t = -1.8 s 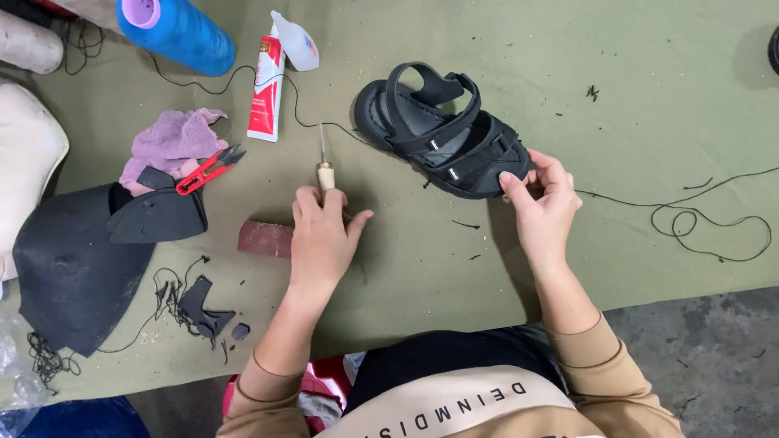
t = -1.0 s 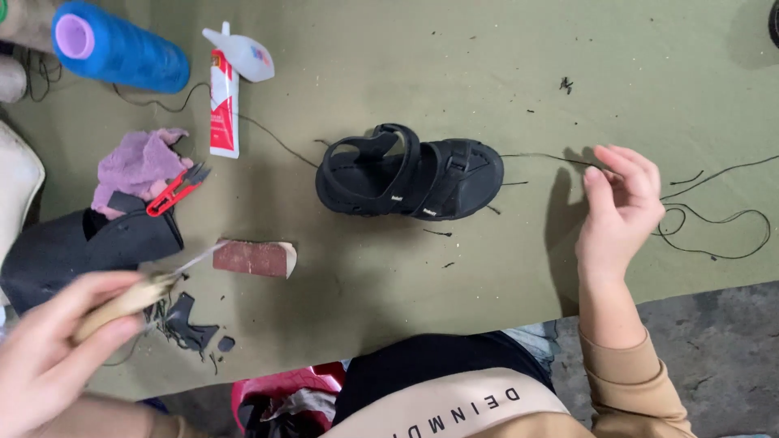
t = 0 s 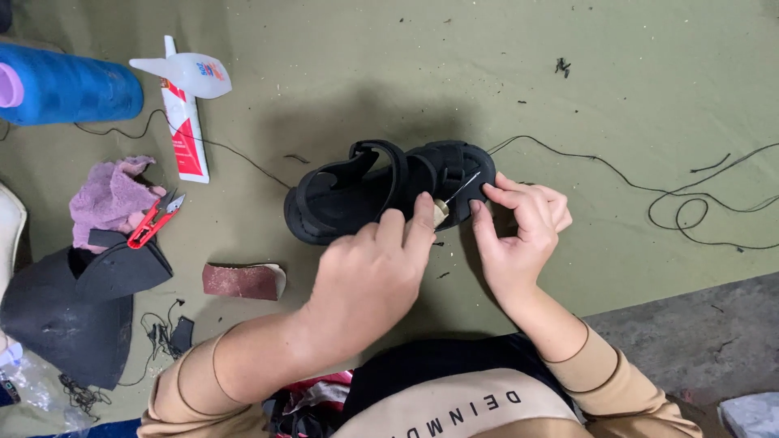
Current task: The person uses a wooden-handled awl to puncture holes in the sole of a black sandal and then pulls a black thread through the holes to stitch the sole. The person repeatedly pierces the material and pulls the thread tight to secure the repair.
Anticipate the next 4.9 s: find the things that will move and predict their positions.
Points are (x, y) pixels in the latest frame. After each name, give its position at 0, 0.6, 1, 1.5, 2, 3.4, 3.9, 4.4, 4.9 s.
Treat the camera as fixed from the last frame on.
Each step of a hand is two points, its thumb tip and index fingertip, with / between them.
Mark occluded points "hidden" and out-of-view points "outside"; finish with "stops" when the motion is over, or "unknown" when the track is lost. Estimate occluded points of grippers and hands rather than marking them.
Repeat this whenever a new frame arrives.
wooden-handled awl: (438, 212) (449, 206) (445, 205) (446, 205) (456, 199) (462, 196) stops
left hand: (410, 229)/(423, 198) (411, 231)/(431, 196) (425, 227)/(427, 194) (425, 226)/(422, 206) (454, 212)/(424, 221) (456, 211)/(433, 221) (454, 211)/(433, 211) stops
right hand: (479, 200)/(487, 195) (478, 200)/(487, 194) (477, 197)/(486, 194) (478, 197)/(484, 195) (482, 217)/(486, 192) (499, 250)/(501, 187) (504, 243)/(501, 185) stops

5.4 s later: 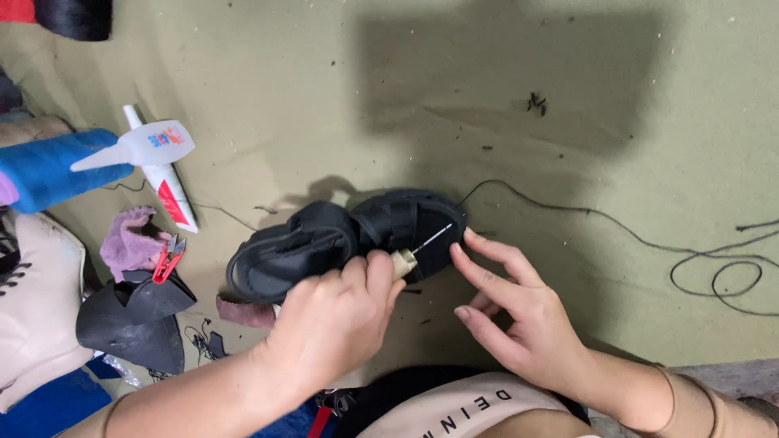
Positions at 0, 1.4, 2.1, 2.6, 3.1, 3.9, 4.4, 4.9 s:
black sandal: (348, 240) (355, 240) (354, 239) (356, 238) (360, 249) (293, 340) (314, 325) (324, 304)
wooden-handled awl: (403, 262) (402, 261) (409, 256) (412, 253) (389, 273) (325, 367) (347, 351) (360, 332)
long black thread: (688, 253) (688, 253) (688, 253) (688, 253) (688, 253) (715, 284) (745, 241) (777, 195)
left hand: (400, 280)/(373, 284) (395, 281)/(369, 271) (407, 275)/(374, 277) (412, 271)/(377, 271) (386, 297)/(365, 279) (317, 394)/(306, 352) (337, 374)/(329, 342) (357, 351)/(340, 327)
right hand: (464, 311)/(453, 255) (433, 269)/(437, 251) (431, 269)/(439, 251) (432, 269)/(439, 250) (424, 295)/(449, 242) (754, 363)/(750, 370) unknown

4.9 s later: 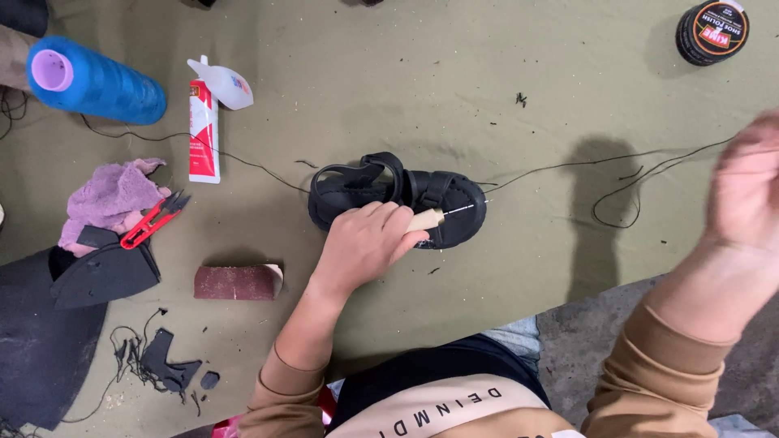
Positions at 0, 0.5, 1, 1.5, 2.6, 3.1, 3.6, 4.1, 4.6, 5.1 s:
black sandal: (397, 198) (393, 191) (393, 190) (386, 173) (385, 125) (390, 134) (385, 139) (385, 141) stops
wooden-handled awl: (426, 220) (422, 209) (421, 208) (412, 182) (423, 121) (433, 125) (426, 138) (423, 141) stops
long black thread: (633, 170) (605, 194) (604, 194) (600, 196) (572, 197) stops
left hand: (424, 235)/(402, 225) (418, 223)/(401, 212) (417, 222)/(402, 210) (409, 200)/(390, 194) (419, 141)/(434, 160) (434, 139)/(432, 163) (436, 157)/(414, 176) (421, 157)/(425, 180) (437, 162)/(416, 183) (429, 161)/(412, 182)
right hand: outside (502, 185)/(500, 180) (484, 196)/(499, 191) (489, 162)/(484, 151) (463, 70)/(458, 80) (468, 80)/(456, 88) (453, 84)/(446, 96) (451, 85)/(444, 96) (448, 82)/(443, 97) (443, 84)/(441, 95)

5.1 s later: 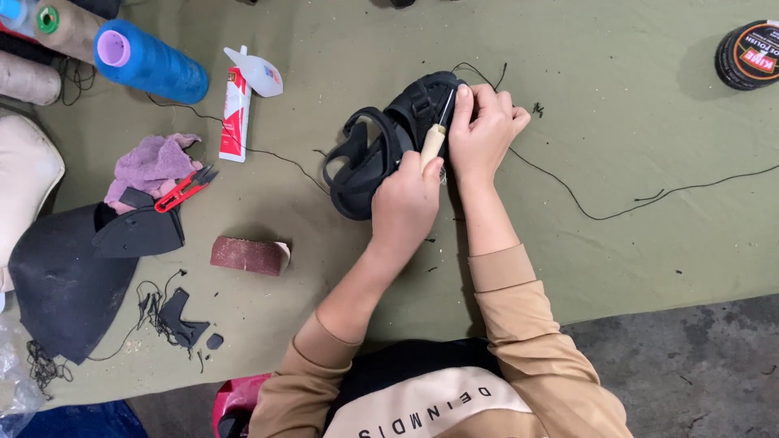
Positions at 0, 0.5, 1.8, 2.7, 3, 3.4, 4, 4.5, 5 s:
wooden-handled awl: (432, 144) (427, 149) (405, 165) (403, 175) (405, 175) (403, 176) (405, 174) (404, 170) (399, 178)
left hand: (437, 162)/(420, 180) (419, 153)/(434, 180) (407, 184)/(398, 203) (400, 194)/(393, 212) (403, 196)/(391, 215) (402, 196)/(386, 217) (406, 193)/(385, 217) (400, 187)/(385, 212) (391, 194)/(382, 218)
right hand: (460, 89)/(459, 99) (454, 94)/(459, 103) (451, 112)/(460, 125) (451, 122)/(455, 126) (449, 124)/(457, 127) (442, 127)/(464, 133) (448, 126)/(465, 134) (443, 124)/(467, 133) (455, 125)/(465, 135)

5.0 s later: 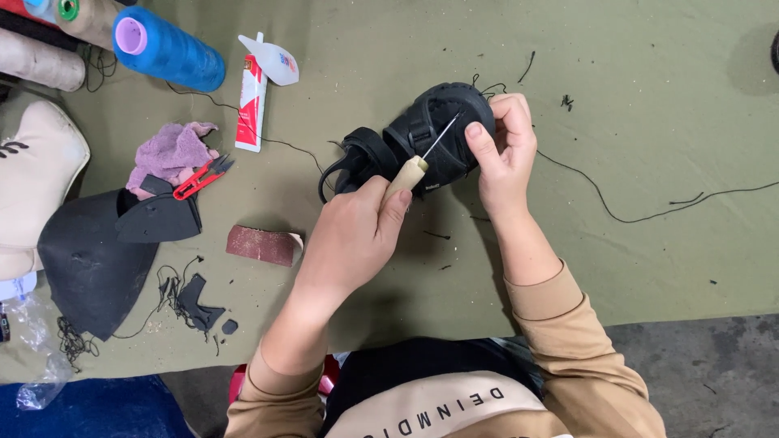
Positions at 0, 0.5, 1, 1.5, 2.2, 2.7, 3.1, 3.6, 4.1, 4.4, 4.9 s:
black sandal: (411, 144) (411, 146) (412, 145) (412, 145) (411, 145) (412, 145) (413, 143) (413, 147) (418, 154) (426, 161) (423, 175)
wooden-handled awl: (409, 174) (411, 178) (408, 182) (410, 181) (410, 180) (409, 181) (409, 178) (301, 197) (122, 249) (425, 126) (416, 121)
long black thread: (612, 217) (612, 217) (612, 217) (612, 217) (612, 217) (612, 217) (612, 217) (610, 214) (614, 214) (613, 218) (512, 116)
left hand: (400, 191)/(391, 215) (402, 196)/(397, 217) (401, 201)/(395, 219) (403, 201)/(396, 216) (401, 198)/(399, 212) (402, 200)/(397, 215) (402, 197)/(397, 211) (300, 213)/(330, 223) (104, 227)/(110, 221) (434, 143)/(429, 119) (426, 138)/(415, 140)
right hand: (471, 119)/(481, 130) (471, 121)/(481, 131) (472, 121)/(482, 131) (472, 121)/(482, 129) (472, 122)/(482, 129) (472, 122)/(484, 130) (472, 122)/(482, 128) (470, 120)/(482, 128) (480, 127)/(487, 139) (480, 152)/(498, 161) (517, 127)/(520, 122)

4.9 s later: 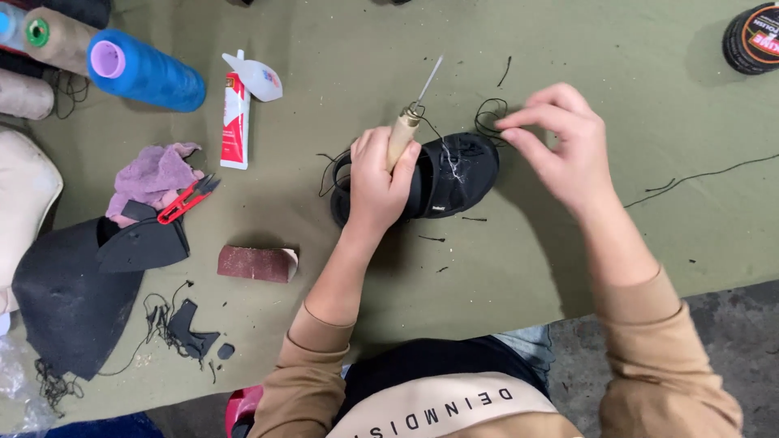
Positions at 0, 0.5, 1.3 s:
wooden-handled awl: (405, 129) (405, 136) (369, 135)
long black thread: (497, 119) (473, 141) (515, 143)
left hand: (416, 145)/(405, 148) (415, 149)/(406, 151) (385, 143)/(394, 137)
right hand: (502, 129)/(504, 124) (471, 146)/(471, 145) outside/(611, 9)

